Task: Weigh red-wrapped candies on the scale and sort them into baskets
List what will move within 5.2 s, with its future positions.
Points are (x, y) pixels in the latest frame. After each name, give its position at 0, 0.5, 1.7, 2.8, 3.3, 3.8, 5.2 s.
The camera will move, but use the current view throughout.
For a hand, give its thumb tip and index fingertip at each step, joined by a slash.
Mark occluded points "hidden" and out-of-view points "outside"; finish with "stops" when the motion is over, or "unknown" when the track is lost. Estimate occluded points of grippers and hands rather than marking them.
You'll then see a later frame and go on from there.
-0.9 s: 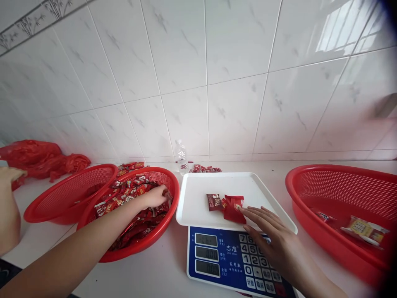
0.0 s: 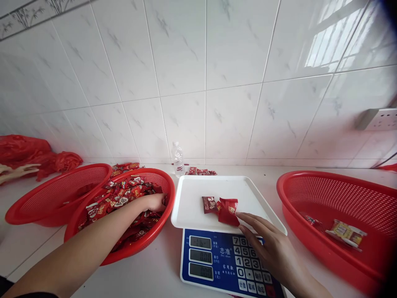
small red and white patterned candy: hidden (159, 189) (212, 200) (204, 191) stops
orange-red candy with gold lettering: hidden hidden (213, 218) (214, 210) stops
left hand: (168, 212)/(173, 204) (159, 200)/(166, 192) (221, 212)/(219, 187) (221, 216)/(217, 195) (167, 186)/(168, 185) (166, 210)/(167, 210) unknown

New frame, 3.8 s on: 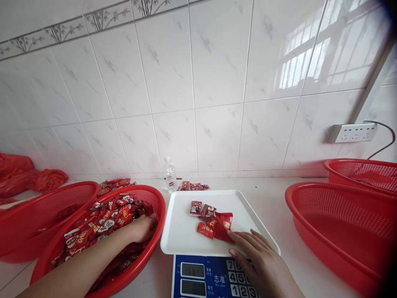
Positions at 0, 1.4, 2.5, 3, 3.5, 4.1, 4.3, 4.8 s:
small red candy: hidden hidden hidden hidden hidden (152, 197) (183, 215) (192, 216)

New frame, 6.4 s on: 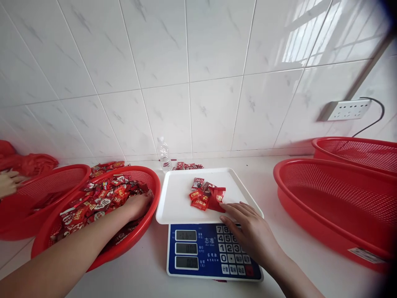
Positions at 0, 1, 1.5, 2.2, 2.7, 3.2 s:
bright red candy packet: (216, 198) (216, 198) (216, 198) (203, 195) (221, 183) (309, 178)
red candy packet with white edge: hidden hidden (169, 229) (161, 200) (155, 200) (156, 200)
right hand: (224, 214)/(220, 206) (224, 214)/(219, 206) (225, 211)/(221, 198) (196, 202)/(195, 191) (212, 180)/(212, 182) (290, 173)/(302, 180)

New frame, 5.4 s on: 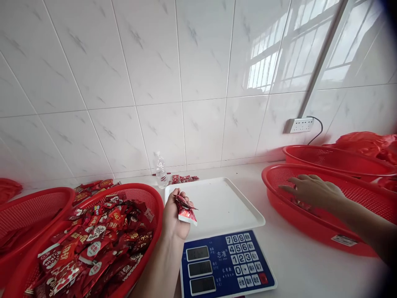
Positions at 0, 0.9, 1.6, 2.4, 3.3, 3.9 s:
red candy packet with white edge: (186, 211) (204, 195) (204, 210) stops
narrow maroon candy packet: (184, 201) (211, 196) (216, 205) (215, 204) (211, 202) (214, 204)
left hand: (178, 190)/(178, 192) (203, 191)/(200, 186) (202, 200)/(200, 190) (200, 195)/(197, 192) (206, 215)/(212, 207) (210, 220)/(217, 213)

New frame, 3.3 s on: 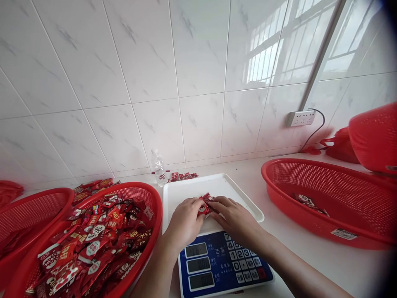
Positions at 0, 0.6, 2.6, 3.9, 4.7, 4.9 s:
narrow maroon candy packet: (209, 199) (213, 201) (226, 201) stops
dark red candy packet with white oval: hidden hidden hidden (194, 181) (209, 189) (209, 189)
left hand: (204, 213)/(210, 204) (208, 217)/(215, 210) (150, 225)/(150, 223) (192, 185)/(194, 178) (190, 199)/(198, 190) (201, 197)/(198, 186)
right hand: (211, 212)/(205, 204) (212, 216)/(208, 207) (226, 228)/(217, 217) (227, 222)/(221, 213) stops

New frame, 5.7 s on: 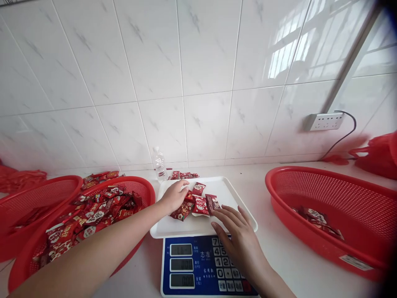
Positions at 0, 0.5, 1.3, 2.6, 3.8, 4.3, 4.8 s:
maroon candy packet with gold lettering: (182, 211) (182, 211) (184, 208) (192, 210) stops
dark red candy packet with white oval: (198, 189) (203, 185) (220, 213) (218, 211) stops
left hand: (188, 186)/(191, 184) (204, 194)/(204, 184) (187, 210)/(193, 209) (177, 194)/(179, 180) (156, 254)/(163, 233) (156, 257)/(162, 236) (155, 255)/(163, 237)
right hand: (214, 222)/(210, 213) (216, 222)/(210, 213) (230, 214)/(224, 206) (227, 213)/(223, 205) (232, 213)/(227, 208) (230, 215)/(224, 210) (221, 213)/(216, 206)

